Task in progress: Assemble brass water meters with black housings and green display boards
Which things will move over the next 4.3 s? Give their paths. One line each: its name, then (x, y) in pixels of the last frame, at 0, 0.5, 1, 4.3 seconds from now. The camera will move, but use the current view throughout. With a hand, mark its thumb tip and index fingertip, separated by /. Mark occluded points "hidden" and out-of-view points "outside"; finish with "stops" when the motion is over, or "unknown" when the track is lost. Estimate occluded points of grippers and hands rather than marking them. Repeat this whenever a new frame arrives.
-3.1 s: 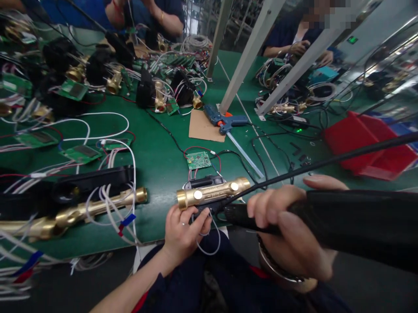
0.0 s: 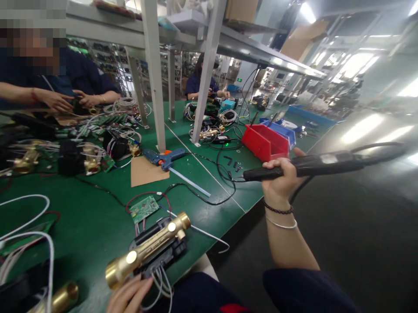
black electric screwdriver: (307, 166) (228, 249) (198, 265) (86, 206)
green display board: (144, 209) (144, 209) (144, 209) (90, 219)
right hand: (281, 163)/(292, 153) (231, 253)/(228, 211) (197, 277)/(196, 230) unknown

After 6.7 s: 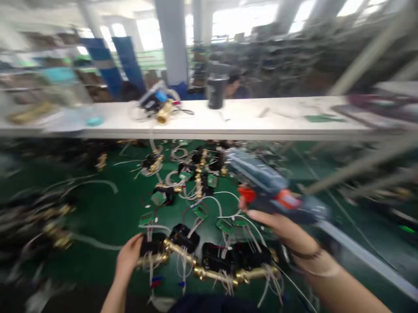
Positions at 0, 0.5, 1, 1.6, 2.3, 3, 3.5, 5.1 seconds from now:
blue hot glue gun: hidden (187, 227) (163, 220) (165, 239) (164, 234) (163, 237) (166, 236) (229, 250)

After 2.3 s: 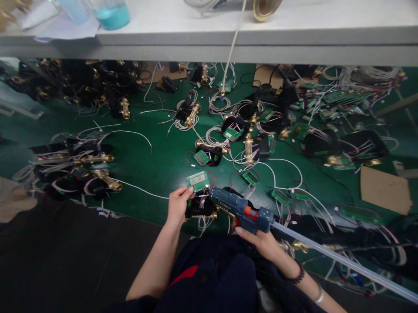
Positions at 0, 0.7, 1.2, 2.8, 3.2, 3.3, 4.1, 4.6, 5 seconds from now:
blue hot glue gun: (243, 211) (242, 213) (244, 212) (350, 247) (383, 266) (388, 272) (300, 243) stops
green display board: (250, 177) (250, 177) (250, 177) (250, 177) (259, 175) (260, 178) (253, 183) stops
left hand: (195, 188)/(194, 190) (194, 187)/(191, 190) (194, 187)/(190, 191) (191, 173)/(189, 172) (264, 172)/(260, 173) (267, 172)/(264, 175) (246, 182)/(244, 187) stops
right hand: (237, 228)/(234, 225) (237, 231)/(232, 222) (239, 229)/(236, 224) (319, 252)/(308, 239) (354, 272)/(332, 251) (356, 276)/(332, 255) (291, 258)/(278, 245) (288, 255)/(279, 247) (290, 256)/(280, 249)

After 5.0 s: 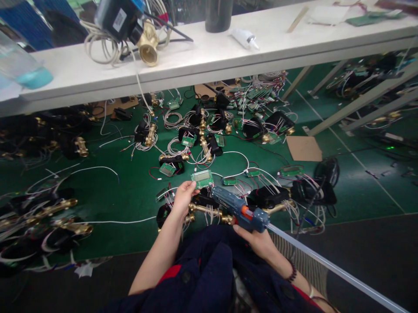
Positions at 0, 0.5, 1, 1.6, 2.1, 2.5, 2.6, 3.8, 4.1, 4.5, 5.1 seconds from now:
blue hot glue gun: (242, 210) (244, 213) (247, 210) (247, 210) (297, 219) (325, 201) (322, 202) (297, 212) (297, 212) (300, 215) (311, 210)
green display board: (202, 179) (201, 179) (201, 180) (200, 179) (196, 171) stops
green display board: (230, 182) (230, 182) (230, 182) (230, 182) (230, 182) (239, 180) (240, 179) (247, 180) (248, 180) (247, 179) (247, 176)
left hand: (196, 180)/(196, 185) (195, 181)/(195, 186) (196, 181)/(195, 186) (194, 182)/(194, 186) (195, 167)/(194, 168) unknown
right hand: (233, 225)/(233, 224) (235, 229)/(232, 220) (238, 225)/(237, 223) (237, 225)/(237, 221) (280, 232)/(274, 221) (313, 216)/(300, 207) (312, 216)/(299, 209) (296, 229)/(288, 227) (295, 230)/(288, 228) (297, 231)/(291, 229) (308, 225)/(302, 224)

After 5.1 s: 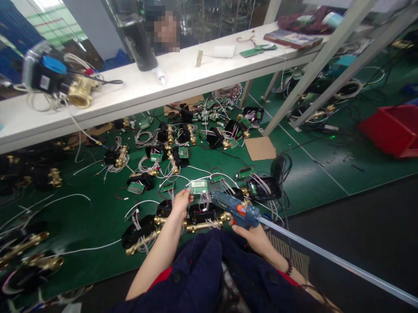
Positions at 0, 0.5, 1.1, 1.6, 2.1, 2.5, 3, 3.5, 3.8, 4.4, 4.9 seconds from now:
blue hot glue gun: (238, 210) (236, 211) (233, 211) (271, 192) (280, 182) (264, 190) (261, 193) (262, 194) (262, 195) (265, 192) (266, 190)
left hand: (189, 187)/(191, 190) (189, 187)/(191, 191) (187, 186)/(189, 189) (197, 177)/(195, 177) unknown
right hand: (231, 225)/(233, 224) (231, 224)/(231, 224) (229, 226)/(229, 220) (260, 203)/(258, 198) (273, 192)/(268, 190) (264, 199)/(258, 202) (259, 202)/(256, 206) (260, 204)/(257, 208) (261, 205)/(258, 206) (264, 203)/(261, 204) (264, 202)/(261, 204)

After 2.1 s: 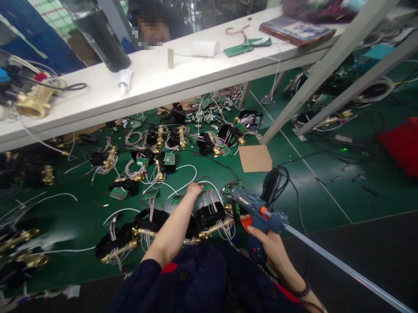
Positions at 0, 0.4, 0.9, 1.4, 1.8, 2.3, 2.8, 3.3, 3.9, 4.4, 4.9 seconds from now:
blue hot glue gun: (259, 213) (242, 217) (239, 220) (240, 222) (239, 223) (243, 221) (244, 218) (243, 218) (319, 210) (283, 228) (284, 232)
right hand: (248, 225)/(246, 219) (238, 232)/(235, 229) (232, 234)/(231, 235) (233, 236)/(233, 236) (234, 237)/(233, 235) (237, 236)/(236, 233) (238, 234)/(237, 232) (241, 234)/(239, 230) (299, 218)/(293, 210) (277, 240)/(269, 239) (277, 243)/(271, 242)

